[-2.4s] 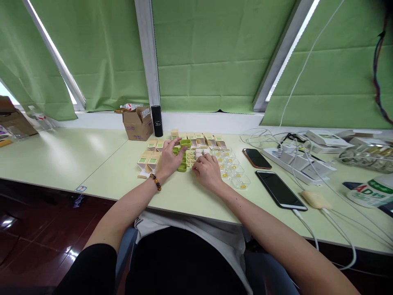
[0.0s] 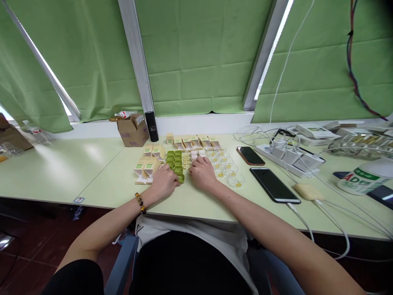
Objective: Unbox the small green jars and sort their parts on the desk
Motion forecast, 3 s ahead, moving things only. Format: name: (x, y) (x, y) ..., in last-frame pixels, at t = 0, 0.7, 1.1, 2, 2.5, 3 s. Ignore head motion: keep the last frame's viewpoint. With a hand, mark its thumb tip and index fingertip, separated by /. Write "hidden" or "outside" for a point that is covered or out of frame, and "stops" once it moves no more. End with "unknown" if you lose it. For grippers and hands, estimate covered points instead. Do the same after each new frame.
small beige carton: (170, 138) (170, 138) (170, 138) (170, 135) (185, 144) (191, 156)
left hand: (180, 181)/(178, 185) (178, 173)/(176, 175) (166, 147)/(168, 138) (171, 141)/(170, 131) (178, 139)/(181, 136) (185, 152)/(186, 147)
right hand: (193, 173)/(192, 173) (195, 166)/(194, 168) (193, 164)/(193, 167) (194, 163)/(193, 162) (195, 161)/(200, 142) (193, 165)/(195, 147)

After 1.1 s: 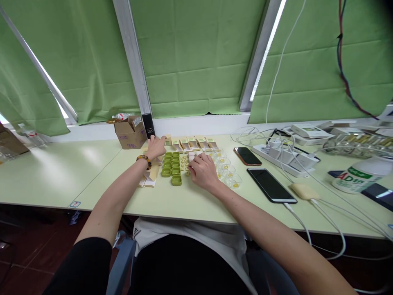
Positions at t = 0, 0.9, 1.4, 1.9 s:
small beige carton: (168, 140) (168, 137) (181, 146) (188, 158)
left hand: (164, 149)/(165, 140) (169, 143)/(168, 133) (174, 141)/(178, 138) (182, 154)/(183, 149)
right hand: (190, 166)/(190, 169) (191, 165)/(190, 164) (192, 162)/(196, 144) (191, 167)/(192, 149)

